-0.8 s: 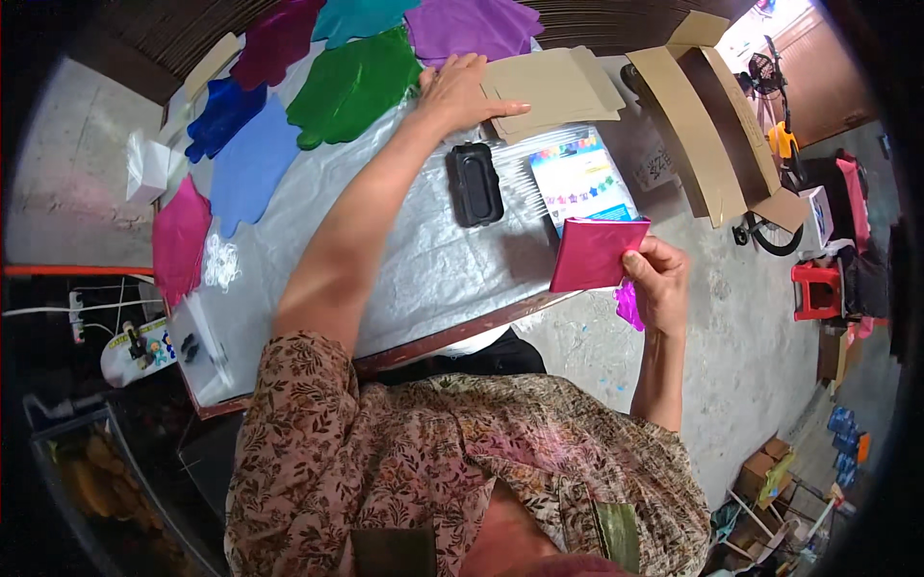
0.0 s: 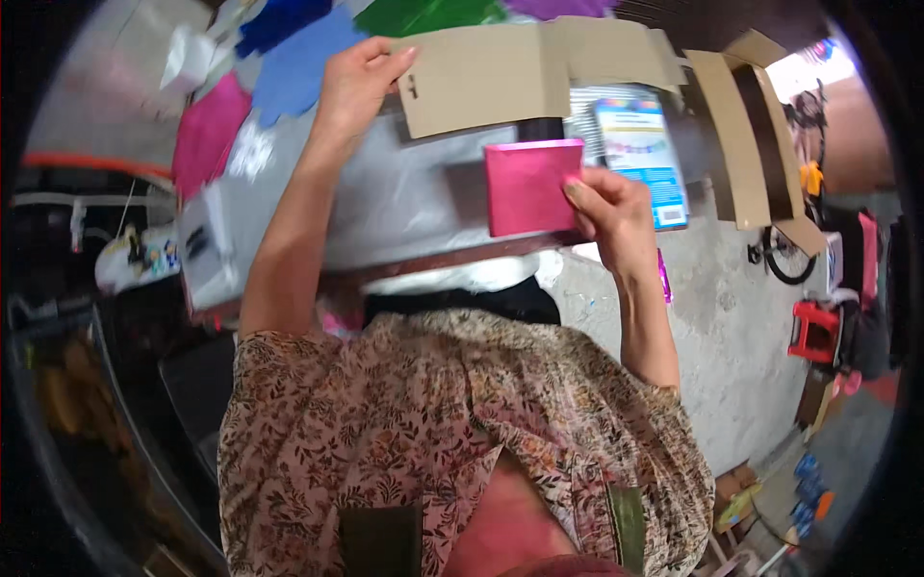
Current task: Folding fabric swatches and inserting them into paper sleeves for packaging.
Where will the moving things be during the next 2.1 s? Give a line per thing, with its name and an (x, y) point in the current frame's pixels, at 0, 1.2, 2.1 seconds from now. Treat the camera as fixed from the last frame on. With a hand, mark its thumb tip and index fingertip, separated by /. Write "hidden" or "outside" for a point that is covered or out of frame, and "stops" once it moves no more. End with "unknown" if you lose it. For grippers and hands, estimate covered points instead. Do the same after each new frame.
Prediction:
folded pink fabric swatch: (534, 188) (390, 147) (385, 154)
tan paper sleeve: (481, 78) (376, 152) (376, 157)
left hand: (414, 52)/(413, 56) (398, 181)/(383, 136) (402, 180)/(386, 133)
right hand: (566, 184)/(561, 187) (413, 126)/(421, 111) (463, 127)/(435, 104)

